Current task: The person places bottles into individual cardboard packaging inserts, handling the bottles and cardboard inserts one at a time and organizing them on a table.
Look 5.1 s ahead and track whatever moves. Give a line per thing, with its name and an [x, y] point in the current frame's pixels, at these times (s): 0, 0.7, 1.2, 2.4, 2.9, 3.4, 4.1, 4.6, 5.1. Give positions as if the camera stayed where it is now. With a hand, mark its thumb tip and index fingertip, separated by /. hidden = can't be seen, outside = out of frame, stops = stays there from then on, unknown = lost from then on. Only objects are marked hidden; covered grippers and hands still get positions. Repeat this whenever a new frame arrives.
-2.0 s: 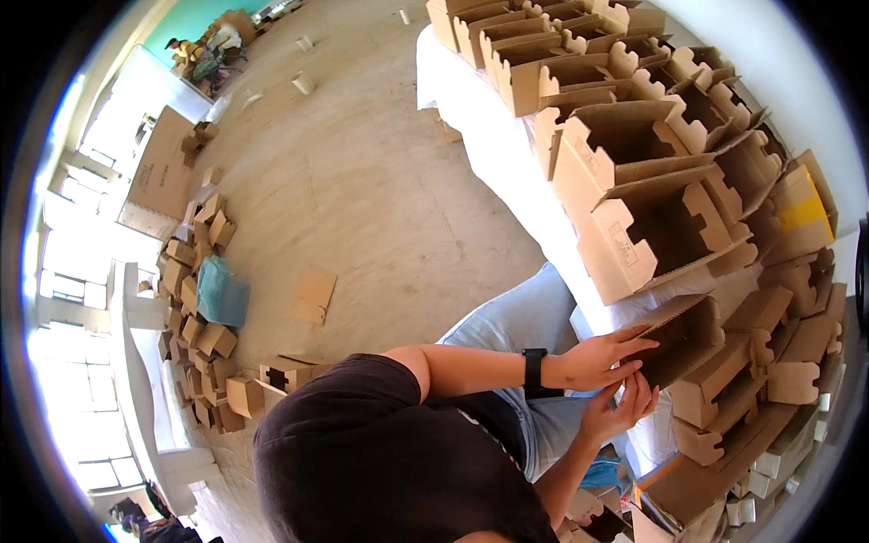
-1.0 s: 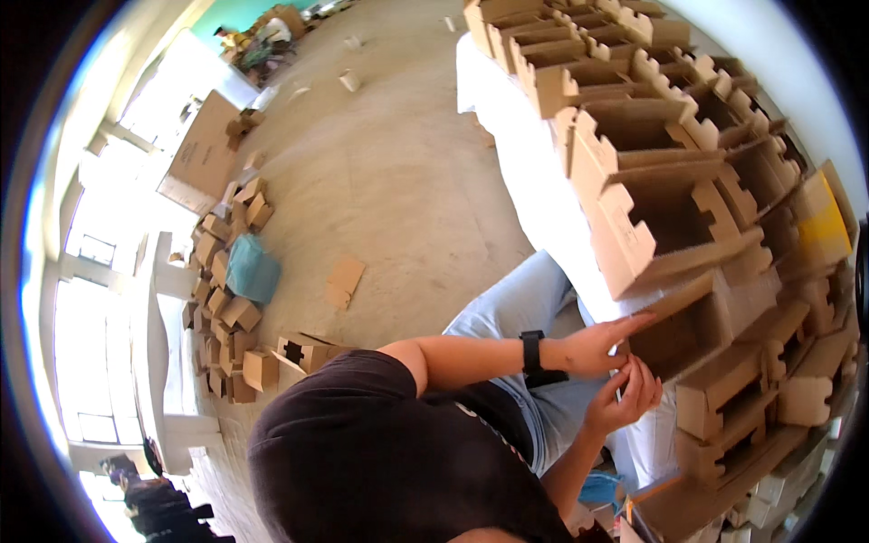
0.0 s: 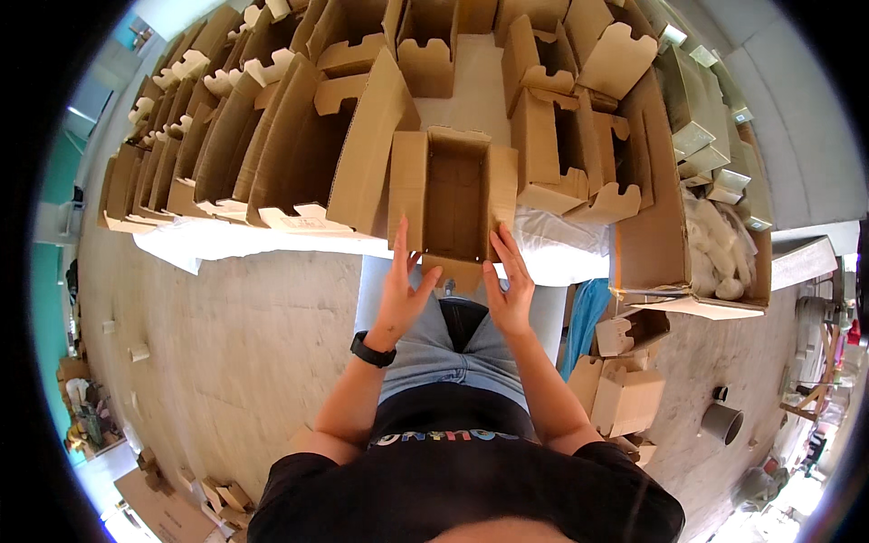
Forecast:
white bottle in plastic wrap: hidden hidden hidden [706, 195] [718, 206] [696, 212] [739, 254] [725, 264] [741, 252]
right hand: [488, 263]/[494, 234] [492, 267]/[498, 237] [719, 261]/[740, 247] [697, 206]/[717, 189] [711, 199]/[730, 208] [682, 230]/[689, 203] [737, 268]/[725, 246] [740, 257]/[755, 248] [731, 256]/[765, 253]

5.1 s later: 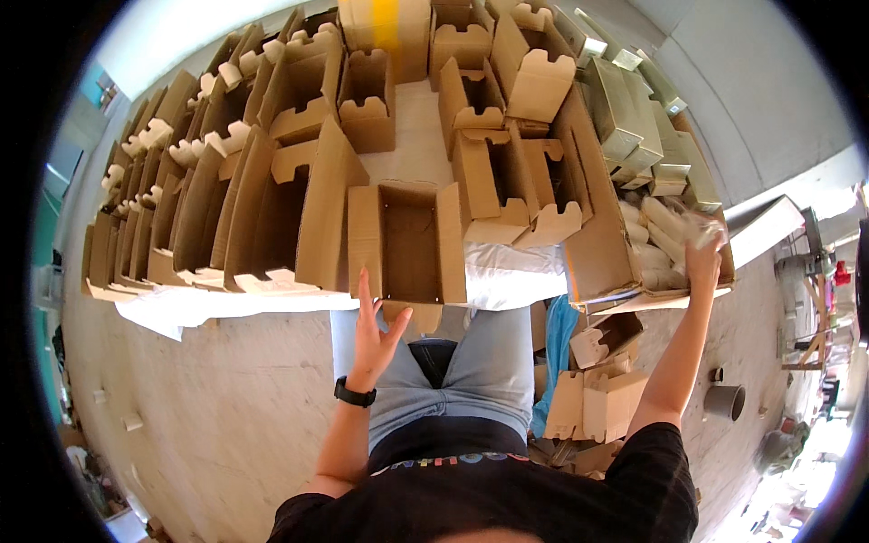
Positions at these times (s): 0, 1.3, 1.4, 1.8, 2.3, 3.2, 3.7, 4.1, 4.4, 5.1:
white bottle in plastic wrap: [697, 238] [394, 261] [393, 262] [400, 244] [397, 254] stops
left hand: [408, 311]/[362, 271] [413, 312]/[364, 269] [413, 310]/[362, 269] [414, 313]/[368, 269] [412, 312]/[364, 269] [412, 313]/[364, 269] [408, 313]/[362, 269] [403, 322]/[353, 282] [409, 334]/[377, 279] [412, 318]/[391, 281]
right hand: [687, 244]/[721, 232] [398, 249]/[417, 222] [395, 248]/[416, 220] [395, 275]/[409, 222] [439, 257]/[435, 225] [450, 223]/[436, 202] [446, 224]/[435, 208] stops

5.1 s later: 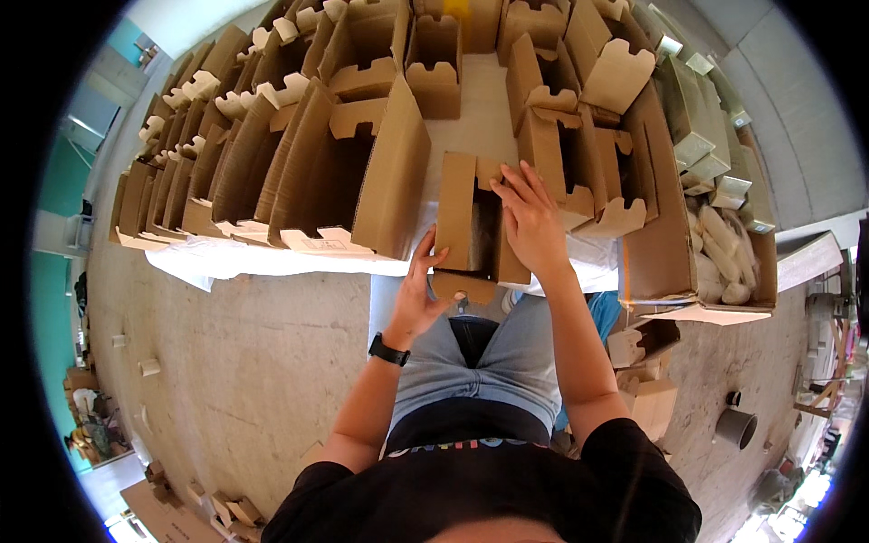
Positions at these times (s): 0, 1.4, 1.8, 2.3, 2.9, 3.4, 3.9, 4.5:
small brown cardboard insert box: [478, 224] [485, 214] [482, 205] [478, 191] [467, 113] [440, 3] [442, 47] [442, 47]
small brown cardboard insert box: [434, 65] [434, 65] [434, 65] [434, 65] [434, 65] [434, 65] [439, 58] [448, 21]
left hand: [462, 293]/[447, 251] [458, 265]/[438, 235] [447, 263]/[434, 233] [428, 262]/[435, 243] [408, 278]/[433, 272] [397, 280]/[425, 276] [395, 281]/[420, 275] [410, 278]/[435, 273]
right hand: [510, 201]/[498, 183] [513, 285]/[522, 263] [461, 293]/[480, 253] [442, 276]/[477, 242] [477, 234]/[509, 195] [483, 104]/[506, 73] [449, 97]/[451, 65] [482, 33]/[487, 27]

